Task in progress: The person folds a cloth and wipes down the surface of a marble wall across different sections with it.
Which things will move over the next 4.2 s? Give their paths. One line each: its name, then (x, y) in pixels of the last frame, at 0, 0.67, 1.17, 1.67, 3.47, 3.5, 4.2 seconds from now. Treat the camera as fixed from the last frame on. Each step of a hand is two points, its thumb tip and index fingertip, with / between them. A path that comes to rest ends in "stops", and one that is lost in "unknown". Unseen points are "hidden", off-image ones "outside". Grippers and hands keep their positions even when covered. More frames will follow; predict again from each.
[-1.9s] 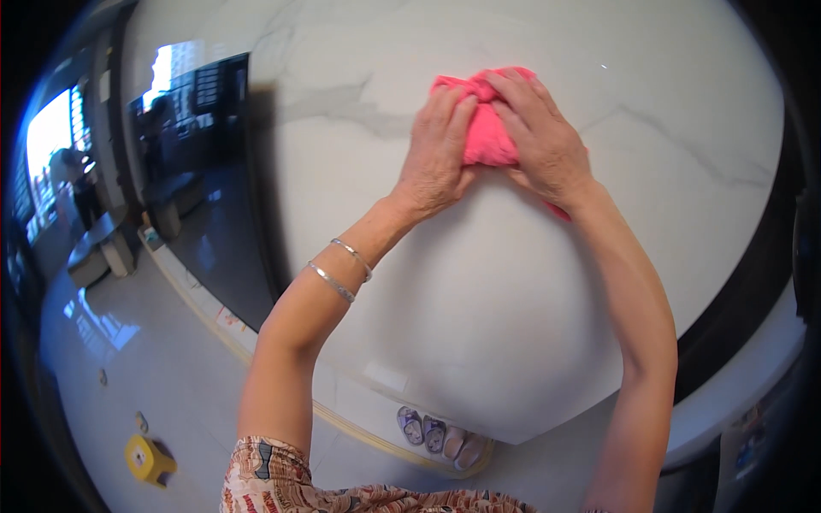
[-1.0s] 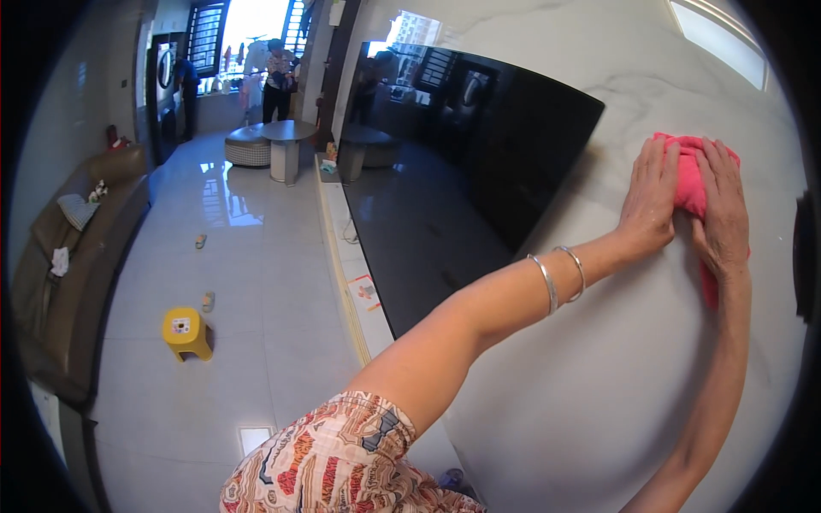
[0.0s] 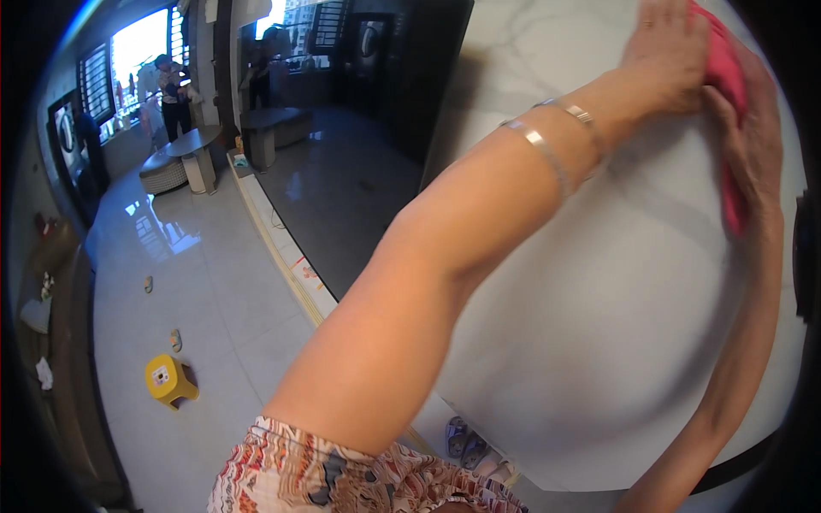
pink cloth: (723, 67) (529, 113) (545, 74) (677, 132) hidden hidden (685, 378)
left hand: (691, 71)/(695, 7) (558, 163)/(497, 96) (559, 115)/(516, 53) (659, 164)/(661, 99) unknown

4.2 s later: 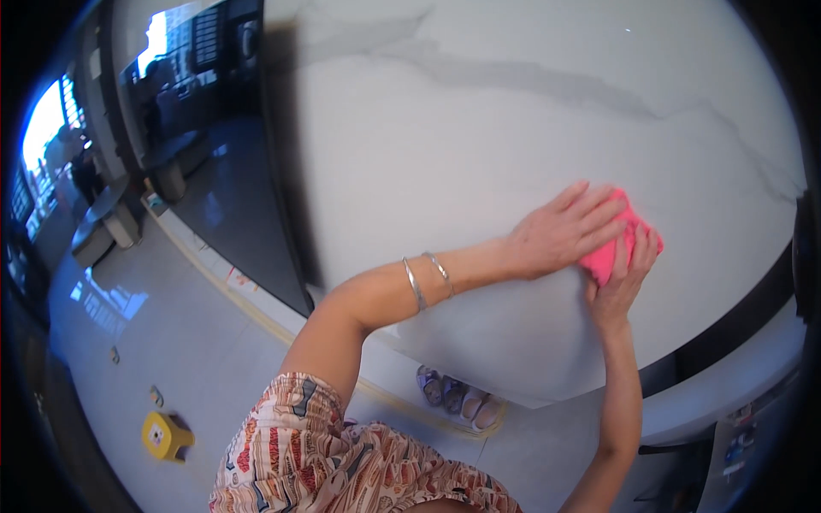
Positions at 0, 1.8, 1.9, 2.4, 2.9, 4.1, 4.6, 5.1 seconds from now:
pink cloth: (617, 240) hidden (692, 303) (585, 371) (520, 386) (446, 228) (415, 349) (347, 243)
left hand: (584, 241)/(618, 220) (683, 217)/(721, 196) (699, 261)/(732, 250) (569, 381)/(589, 377) (511, 398)/(526, 398) (412, 216)/(425, 175) (404, 368)/(399, 341) (360, 264)/(328, 245)
right hand: (589, 253)/(619, 232) (698, 236)/(736, 220) (695, 271)/(731, 257) (580, 377)/(595, 371) (497, 382)/(512, 383) (449, 218)/(448, 181) (420, 357)/(412, 343) (344, 258)/(335, 241)

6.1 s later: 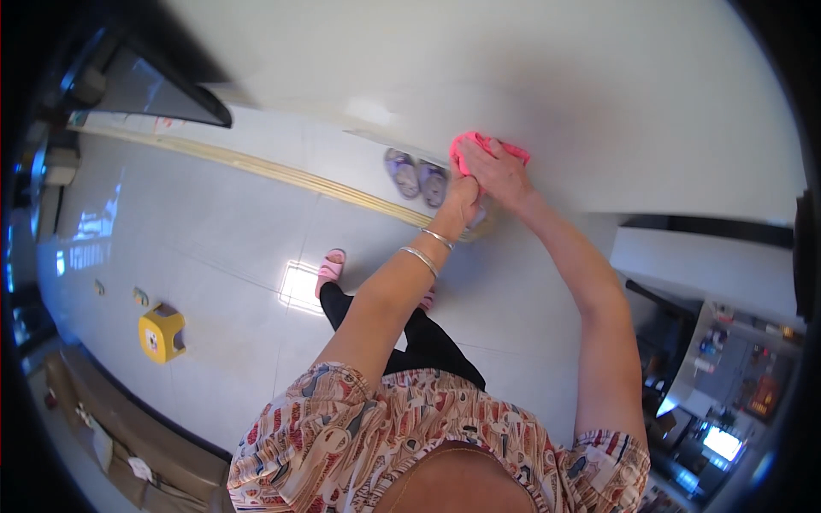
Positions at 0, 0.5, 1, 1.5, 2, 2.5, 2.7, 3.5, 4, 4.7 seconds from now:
pink cloth: (481, 151) (687, 172) (577, 195) (520, 193) hidden (585, 60) hidden hidden hidden hidden
left hand: (486, 175)/(457, 150) (666, 186)/(675, 152) (573, 208)/(598, 202) (504, 210)/(528, 185) unknown
right hand: (481, 169)/(466, 152) (697, 191)/(716, 167) (567, 208)/(578, 196) (523, 216)/(529, 188) unknown

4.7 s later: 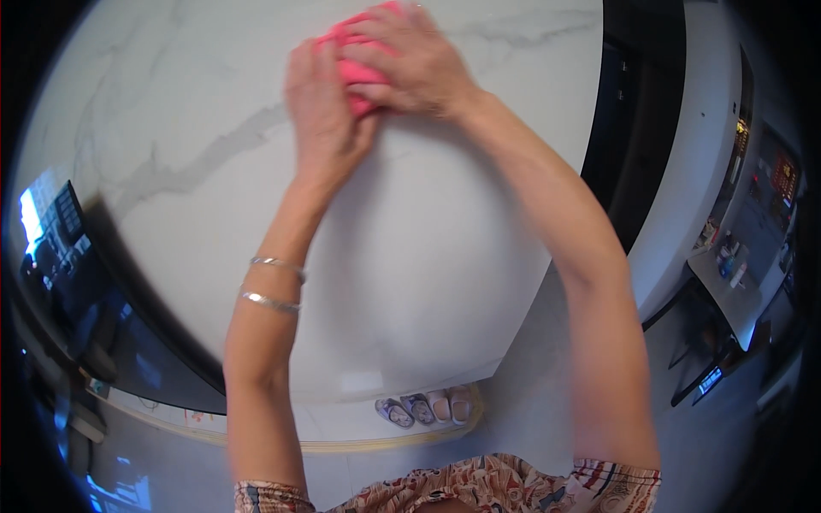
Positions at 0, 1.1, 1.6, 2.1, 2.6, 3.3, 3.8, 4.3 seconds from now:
pink cloth: (362, 58) (350, 123) (297, 310) (413, 204) (421, 212) (552, 117) (395, 15) (157, 123)
left hand: (373, 106)/(335, 40) (336, 156)/(329, 111) (306, 329)/(276, 309) (340, 152)/(303, 95) (414, 235)/(406, 202) (543, 125)/(559, 103) (359, 28)/outside (166, 157)/(134, 131)
right hand: (359, 87)/(350, 55) (339, 144)/(335, 107) (323, 330)/(293, 321) (356, 135)/(319, 126) (434, 227)/(415, 218) (538, 140)/(559, 104) (393, 38)/outside (152, 148)/(131, 114)

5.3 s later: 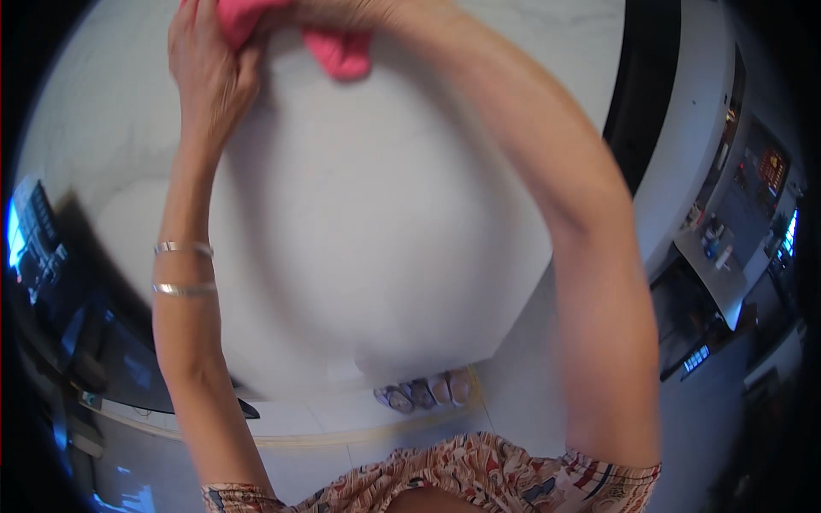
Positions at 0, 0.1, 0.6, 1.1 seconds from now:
pink cloth: (267, 18) (444, 37) (572, 133) (547, 173)
left hand: (252, 27)/outside outside (555, 158)/(577, 136) (530, 197)/(551, 172)
right hand: (259, 13)/outside outside (552, 156)/(581, 126) (530, 190)/(557, 162)

